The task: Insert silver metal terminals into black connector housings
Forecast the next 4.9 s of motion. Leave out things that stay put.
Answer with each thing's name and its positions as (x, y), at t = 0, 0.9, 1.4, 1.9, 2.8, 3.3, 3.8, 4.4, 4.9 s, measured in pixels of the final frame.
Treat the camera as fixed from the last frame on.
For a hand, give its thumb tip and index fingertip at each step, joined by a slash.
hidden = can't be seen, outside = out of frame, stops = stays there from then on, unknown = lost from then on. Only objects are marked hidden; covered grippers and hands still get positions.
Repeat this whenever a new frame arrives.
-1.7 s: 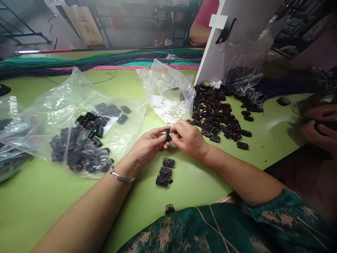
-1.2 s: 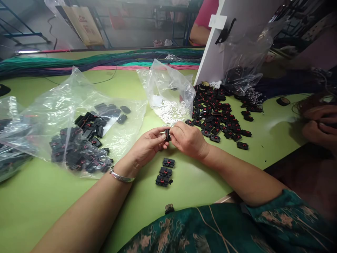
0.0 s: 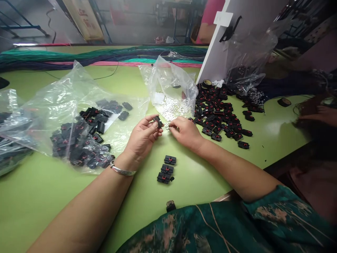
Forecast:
black connector housing: (158, 122) (167, 128) (167, 129) (168, 128) (167, 130) (170, 131) (170, 131) (170, 130) (171, 133)
left hand: (161, 122)/(158, 115) (168, 129)/(170, 120) (170, 131)/(171, 121) (170, 130)/(171, 121) (172, 132)/(170, 125) (174, 133)/(173, 126) (172, 133)/(171, 125) (171, 132)/(171, 124) (175, 134)/(173, 127)
right hand: (172, 128)/(171, 128) (173, 125)/(174, 130) (171, 127)/(176, 132) (170, 122)/(173, 130) (171, 131)/(174, 133) (172, 131)/(176, 132) stops

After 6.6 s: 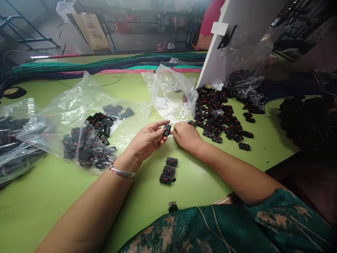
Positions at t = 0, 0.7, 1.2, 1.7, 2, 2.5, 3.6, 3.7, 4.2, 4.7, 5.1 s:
black connector housing: (167, 130) (166, 131) (167, 130) (171, 133) (170, 134) (172, 137) (160, 126) (160, 126) (159, 127) (172, 136) (171, 135)
left hand: (167, 129)/(169, 121) (167, 132)/(168, 124) (169, 134)/(166, 125) (172, 135)/(174, 127) (172, 137)/(174, 127) (174, 138)/(175, 128) (162, 126)/(159, 119) (162, 127)/(159, 120) (161, 128)/(160, 121) (172, 137)/(174, 128) (171, 136)/(174, 127)
right hand: (175, 130)/(175, 131) (179, 131)/(178, 133) (181, 127)/(180, 131) (174, 132)/(174, 134) (174, 132)/(174, 133) (173, 133)/(174, 135) (181, 128)/(180, 130) (176, 129)/(174, 131) (174, 132)/(172, 134) stops

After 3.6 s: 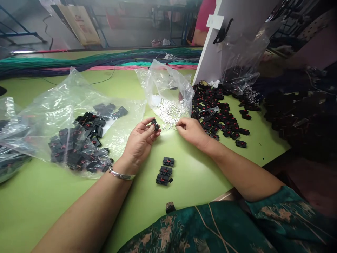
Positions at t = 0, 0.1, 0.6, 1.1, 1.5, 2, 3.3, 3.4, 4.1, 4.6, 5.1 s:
black connector housing: (155, 125) (155, 125) (155, 127) (168, 135) stops
left hand: (157, 126)/(154, 118) (158, 126)/(154, 119) (157, 127)/(155, 120) (168, 136)/(170, 127) (167, 135)/(169, 127) (168, 138)/(171, 129) (169, 136)/(168, 128) stops
right hand: (177, 127)/(176, 129) (173, 128)/(171, 130) (170, 131)/(169, 133) (170, 130)/(169, 131) (169, 131)/(168, 132) (170, 136)/(173, 129) (169, 134)/(172, 135) (169, 131)/(172, 134) (168, 132)/(171, 133) stops

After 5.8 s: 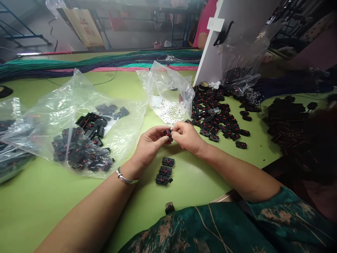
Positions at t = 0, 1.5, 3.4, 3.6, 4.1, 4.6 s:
black connector housing: hidden hidden (121, 133) (97, 136) (162, 133) (166, 135)
left hand: (171, 137)/(170, 129) (128, 137)/(120, 143) (120, 139)/(122, 140) (91, 135)/(96, 136) (165, 132)/(165, 126) (167, 136)/(168, 129)
right hand: (171, 135)/(174, 134) (202, 134)/(202, 136) (171, 135)/(172, 139) (170, 133)/(172, 134) (170, 130)/(171, 131) (168, 133)/(167, 135)

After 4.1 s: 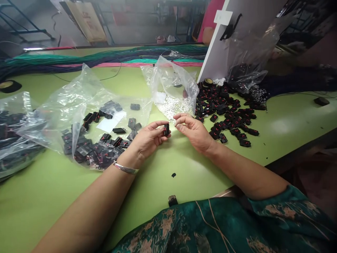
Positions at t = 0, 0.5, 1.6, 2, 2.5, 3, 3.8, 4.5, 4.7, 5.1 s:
black connector housing: (166, 129) (171, 131) (170, 131) (162, 123) (161, 123) (169, 128) stops
left hand: (169, 129)/(169, 123) (171, 133)/(172, 125) (172, 133)/(172, 126) (163, 123)/(162, 116) (163, 122)/(160, 117) (170, 129)/(170, 122) (171, 130)/(170, 123) stops
right hand: (175, 126)/(176, 127) (172, 129)/(172, 131) (172, 132)/(174, 127) (180, 118)/(180, 119) (177, 123)/(176, 125) (173, 125)/(173, 126) (168, 128)/(174, 128) (172, 129)/(174, 129) (171, 132)/(175, 131) (172, 127)/(174, 129)

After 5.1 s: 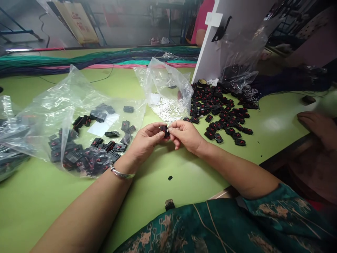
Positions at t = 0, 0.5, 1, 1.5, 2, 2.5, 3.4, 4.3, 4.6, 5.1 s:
black connector housing: (126, 139) (126, 139) (126, 139) (126, 139) (126, 139) (126, 139) (126, 139) (126, 139) (127, 137) (147, 144)
left hand: (166, 133)/(166, 126) (170, 134)/(168, 127) (168, 134)/(167, 126) (167, 133)/(166, 126) (172, 136)/(169, 128) (164, 125)/(168, 115) (160, 129)/(165, 126) unknown
right hand: (167, 129)/(169, 130) (169, 132)/(171, 133) (169, 133)/(171, 131) (168, 131)/(169, 132) (172, 133)/(174, 134) (211, 117)/(213, 118) (165, 115)/(164, 116) (177, 123)/(173, 124) (181, 124)/(178, 126) (171, 131)/(170, 133)

